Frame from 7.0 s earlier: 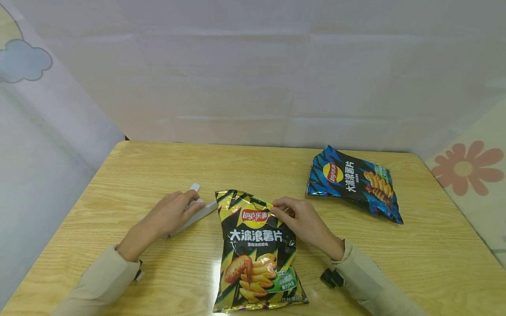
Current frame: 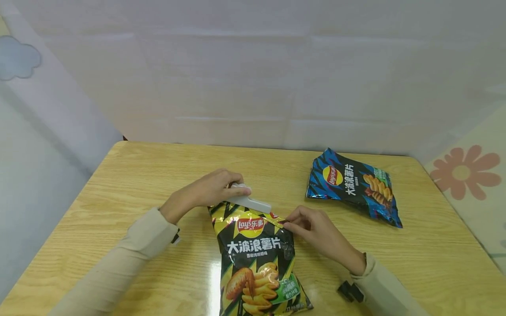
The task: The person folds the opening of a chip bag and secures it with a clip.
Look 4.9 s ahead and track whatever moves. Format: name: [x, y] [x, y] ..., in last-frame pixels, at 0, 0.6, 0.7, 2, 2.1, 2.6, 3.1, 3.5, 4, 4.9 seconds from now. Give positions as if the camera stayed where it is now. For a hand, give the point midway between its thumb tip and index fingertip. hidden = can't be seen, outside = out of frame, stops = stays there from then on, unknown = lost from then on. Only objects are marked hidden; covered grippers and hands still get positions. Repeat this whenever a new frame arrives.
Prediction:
white bag clip: [243, 199] [245, 201] [247, 201] [260, 214] stops
left hand: [250, 195] [253, 196] [255, 197] [270, 209] [270, 210] [271, 210] [272, 210] [272, 210] [260, 207] [247, 203]

